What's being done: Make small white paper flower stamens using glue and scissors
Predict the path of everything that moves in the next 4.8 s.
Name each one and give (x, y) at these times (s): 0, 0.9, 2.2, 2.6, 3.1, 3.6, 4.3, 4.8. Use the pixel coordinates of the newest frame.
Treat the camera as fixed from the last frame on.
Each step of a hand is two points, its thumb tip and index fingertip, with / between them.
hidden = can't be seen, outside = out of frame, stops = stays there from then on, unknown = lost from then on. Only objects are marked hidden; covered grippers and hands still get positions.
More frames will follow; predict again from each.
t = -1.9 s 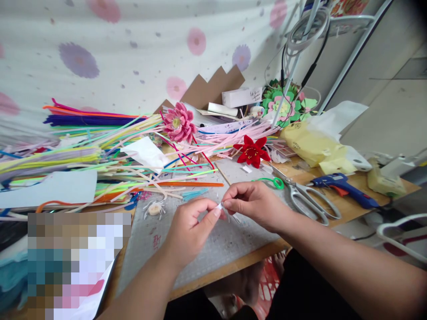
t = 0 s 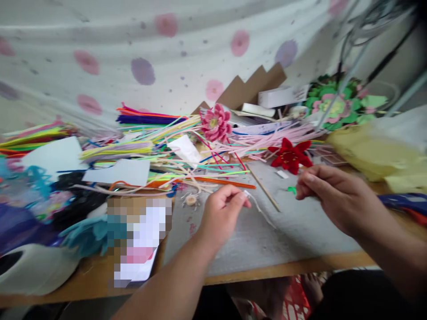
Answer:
small white paper stamen on thin stem: (246, 194) (259, 201) (251, 192) (258, 198) (261, 204) (265, 208) (262, 199) (255, 194)
large silver scissors: (372, 205) (372, 205) (372, 205) (372, 205) (372, 205) (372, 205) (354, 205) (377, 210)
left hand: (246, 193)/(249, 203) (257, 202)/(258, 209) (250, 195)/(250, 195) (258, 200)/(258, 204) (259, 207)/(262, 208) (263, 211)/(265, 215) (260, 201)/(259, 208) (257, 196)/(257, 204)
right hand: (304, 175)/(304, 189) (265, 204)/(265, 211) (360, 203)/(359, 199) (327, 243)/(319, 239) (268, 208)/(268, 211) (270, 209)/(270, 212) (380, 217)/(373, 213) (381, 215)/(375, 199)

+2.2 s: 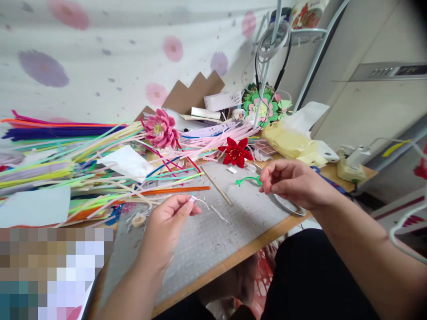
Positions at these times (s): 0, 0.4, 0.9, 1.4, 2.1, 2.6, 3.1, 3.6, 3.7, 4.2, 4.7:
small white paper stamen on thin stem: (194, 199) (200, 203) (203, 208) (206, 212) (203, 203) (195, 200) (188, 198) (186, 200) stops
large silver scissors: (280, 198) (280, 198) (280, 198) (280, 198) (278, 187) (288, 188) (251, 246) (241, 251) (240, 251) stops
left hand: (192, 202)/(194, 201) (199, 205)/(201, 209) (202, 212)/(205, 212) (205, 215)/(208, 218) (201, 205)/(203, 212) (196, 202)/(199, 209) (189, 199)/(192, 206) (190, 201)/(192, 207) (190, 202)/(192, 208) (191, 203)/(190, 210) (190, 204)/(188, 212)
right hand: (266, 188)/(266, 185) (245, 230)/(241, 228) (208, 210)/(207, 214) (210, 211)/(210, 214) (292, 191)/(289, 189) (289, 191)/(286, 179) (255, 264)/(236, 242) (240, 268)/(227, 262) (239, 268)/(229, 267) (235, 276)/(228, 260) (234, 281)/(224, 262)

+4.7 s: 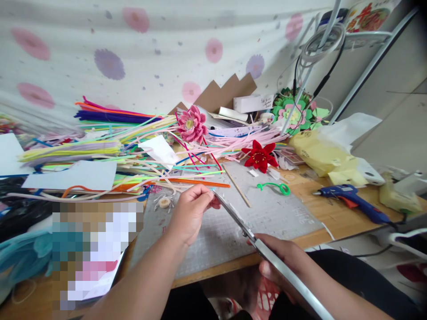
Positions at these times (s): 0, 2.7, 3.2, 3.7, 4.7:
small white paper stamen on thin stem: (212, 191) (164, 206) (178, 196) (189, 194) (200, 202)
large silver scissors: (263, 247) hidden (310, 198) (298, 207) (299, 198)
left hand: (216, 194)/(215, 201) (166, 203)/(158, 210) (188, 199)/(180, 202) (194, 197)/(189, 203) (203, 198)/(202, 201)

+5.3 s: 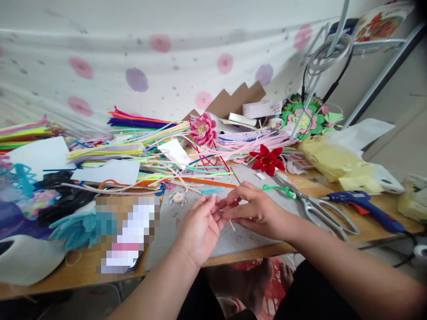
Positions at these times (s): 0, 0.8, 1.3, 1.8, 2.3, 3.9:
small white paper stamen on thin stem: (219, 205) (226, 205) (227, 206) (231, 211) (242, 213) (218, 199)
blue hot glue gun: (362, 204) (362, 204) (362, 204) (362, 204) (362, 204) (373, 190)
left hand: (216, 197)/(216, 198) (228, 207)/(229, 208) (229, 207)/(230, 210) (232, 211)/(234, 214) (244, 215)/(241, 220) (222, 203)/(220, 207)
right hand: (230, 219)/(221, 220) (224, 208)/(230, 215) (228, 210)/(228, 208) (233, 203)/(239, 212) (260, 223)/(256, 223) (367, 195)/(380, 197)

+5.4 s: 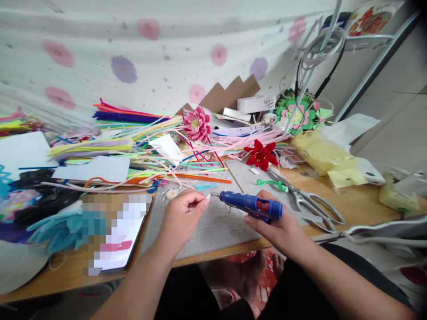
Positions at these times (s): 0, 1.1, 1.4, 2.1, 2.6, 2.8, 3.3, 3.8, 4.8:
small white paper stamen on thin stem: (208, 197) (211, 194) (217, 193) (213, 197) (216, 203) (217, 204) (218, 206) (216, 206) (229, 222)
blue hot glue gun: (254, 205) (338, 174) (359, 189) (354, 202) stops
left hand: (208, 200)/(209, 208) (213, 198)/(211, 199) (223, 199)/(218, 199) (214, 200)/(216, 205) (217, 205)/(216, 211) (216, 207)/(216, 211) (219, 207)/(220, 212) (216, 208)/(214, 215) (229, 226)/(226, 233)
right hand: (246, 214)/(258, 218) (320, 181)/(328, 189) (352, 192)/(363, 206) (215, 213)/(219, 216) (221, 206)/(224, 211) (221, 206)/(224, 211) (220, 209)/(222, 210) (227, 208)/(224, 212) (225, 205)/(231, 224)

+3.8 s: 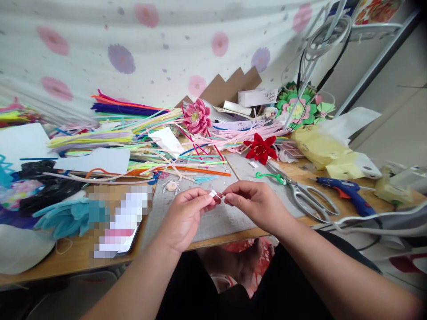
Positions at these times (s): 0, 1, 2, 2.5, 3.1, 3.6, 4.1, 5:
small white paper stamen on thin stem: (215, 195) (227, 210) (224, 206) stops
left hand: (214, 196)/(213, 203) (228, 214)/(224, 220) (223, 208)/(223, 217) (222, 207)/(222, 219) (222, 209)/(224, 217) (222, 211)/(225, 220) (221, 209)/(224, 212) (220, 209)/(225, 214)
right hand: (226, 197)/(222, 201) (223, 193)/(229, 211) (223, 209)/(227, 207) (226, 205)/(227, 210) (226, 207)/(228, 210) (231, 207)/(230, 213) (229, 204)/(229, 211) (230, 205)/(226, 210)

